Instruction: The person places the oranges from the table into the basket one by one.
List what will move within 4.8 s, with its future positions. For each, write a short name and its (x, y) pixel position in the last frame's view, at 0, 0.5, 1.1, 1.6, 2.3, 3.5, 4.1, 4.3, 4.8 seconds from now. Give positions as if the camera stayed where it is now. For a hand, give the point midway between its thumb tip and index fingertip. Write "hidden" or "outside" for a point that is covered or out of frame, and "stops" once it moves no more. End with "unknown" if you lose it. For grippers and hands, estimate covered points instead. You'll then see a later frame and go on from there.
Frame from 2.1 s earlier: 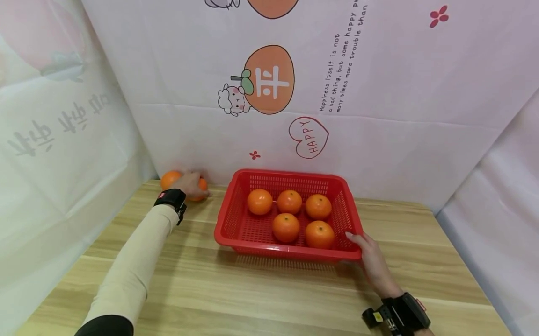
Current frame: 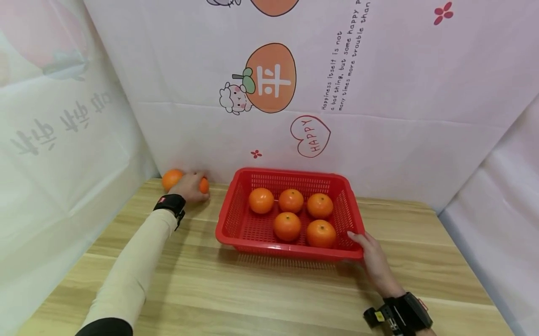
orange: (198, 187) (201, 182) (204, 179) (212, 178) (237, 184) (269, 198) (271, 209) (269, 210) (264, 218)
left hand: (213, 187) (216, 181) (220, 181) (228, 181) (253, 188) (286, 206) (288, 215) (286, 218) (279, 228)

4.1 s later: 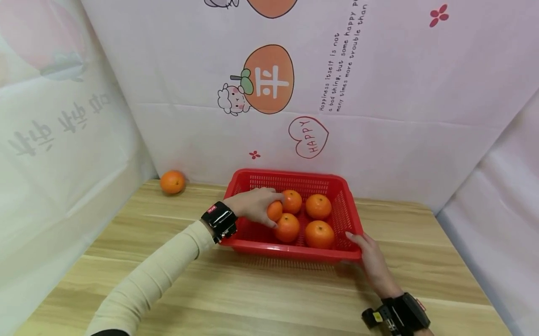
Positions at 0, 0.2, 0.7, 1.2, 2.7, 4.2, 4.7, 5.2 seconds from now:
orange: (269, 210) (268, 210) (262, 219) (258, 224) (248, 231) stops
left hand: (286, 216) (284, 218) (278, 229) (272, 232) (274, 226) (254, 188) (237, 179) (220, 174)

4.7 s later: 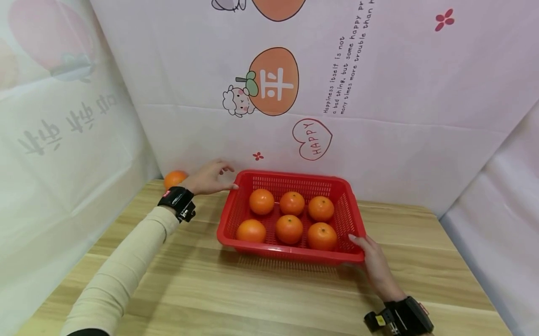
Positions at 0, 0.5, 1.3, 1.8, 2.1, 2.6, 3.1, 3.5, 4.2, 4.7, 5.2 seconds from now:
orange: (176, 182) (176, 182) (176, 182) (179, 181) (178, 182) (172, 189) (170, 190) (171, 189) (178, 184) (192, 185) (202, 187)
left hand: (241, 180) (223, 175) (197, 181) (190, 182) (190, 182) (186, 192) (186, 187) (186, 184) (192, 189) (207, 191) (218, 192)

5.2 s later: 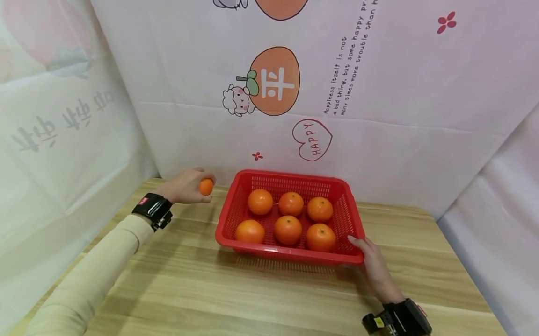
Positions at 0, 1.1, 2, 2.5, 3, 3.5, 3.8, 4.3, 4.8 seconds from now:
orange: (201, 187) (242, 189) (277, 201) (274, 208) (274, 212) (275, 215) (275, 216) (274, 218) hidden
left hand: (216, 192) (258, 193) (292, 208) (290, 217) (287, 225) stops

